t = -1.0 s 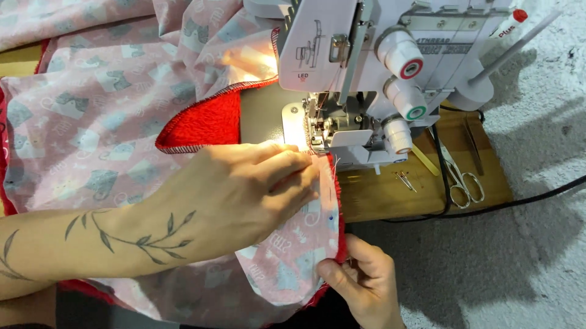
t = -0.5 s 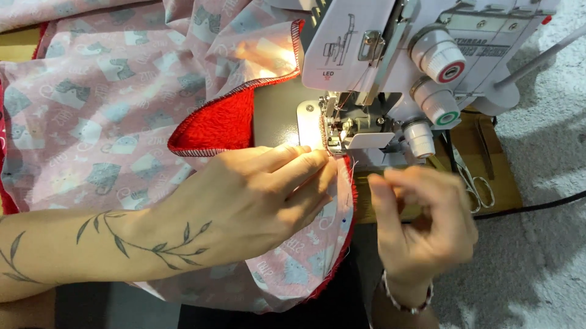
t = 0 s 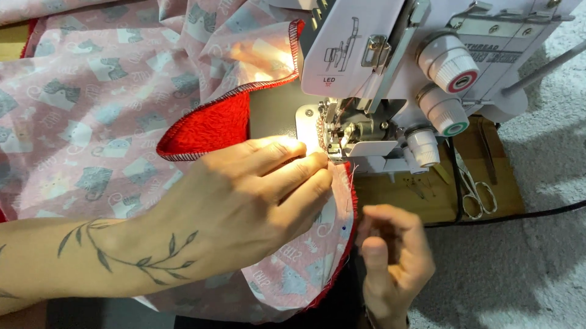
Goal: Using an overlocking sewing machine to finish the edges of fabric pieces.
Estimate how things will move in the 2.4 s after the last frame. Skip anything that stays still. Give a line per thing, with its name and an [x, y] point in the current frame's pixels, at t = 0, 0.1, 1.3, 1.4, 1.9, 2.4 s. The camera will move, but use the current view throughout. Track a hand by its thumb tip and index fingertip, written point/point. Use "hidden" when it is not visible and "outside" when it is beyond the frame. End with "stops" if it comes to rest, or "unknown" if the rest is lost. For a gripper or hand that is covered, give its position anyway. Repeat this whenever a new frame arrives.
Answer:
pink cat-print fabric with red fleece lining: [142, 151] [145, 153] [158, 161] [161, 163] [158, 163] [157, 171]
blue-headed sewing pin: [347, 213] [347, 213] [347, 213] [347, 213] [344, 188] hidden
left hand: [323, 185]/[320, 175] [319, 180]/[316, 174] [313, 171]/[316, 150] [315, 162]/[312, 146] [320, 172]/[316, 146] [319, 178]/[318, 150]
right hand: [372, 240]/[369, 213] [370, 257]/[360, 228] [343, 272]/[336, 257] [356, 255]/[360, 230] [348, 204]/[353, 204] [406, 224]/[414, 221]

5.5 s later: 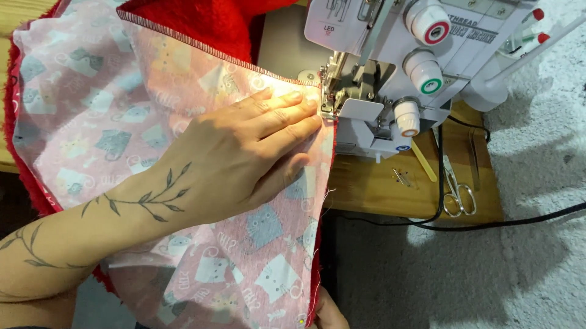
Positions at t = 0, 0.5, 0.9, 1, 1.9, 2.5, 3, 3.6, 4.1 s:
pink cat-print fabric with red fleece lining: [188, 155] [190, 161] [185, 156] [185, 159] [196, 163] [203, 157] [196, 153] [195, 160] [196, 151]
left hand: [307, 160]/[320, 121] [317, 164]/[318, 104] [316, 169]/[309, 97] [316, 169]/[308, 96] [322, 139]/[321, 118] [299, 173]/[319, 151] [297, 164]/[314, 147] [291, 139]/[303, 124] [293, 122]/[301, 105]

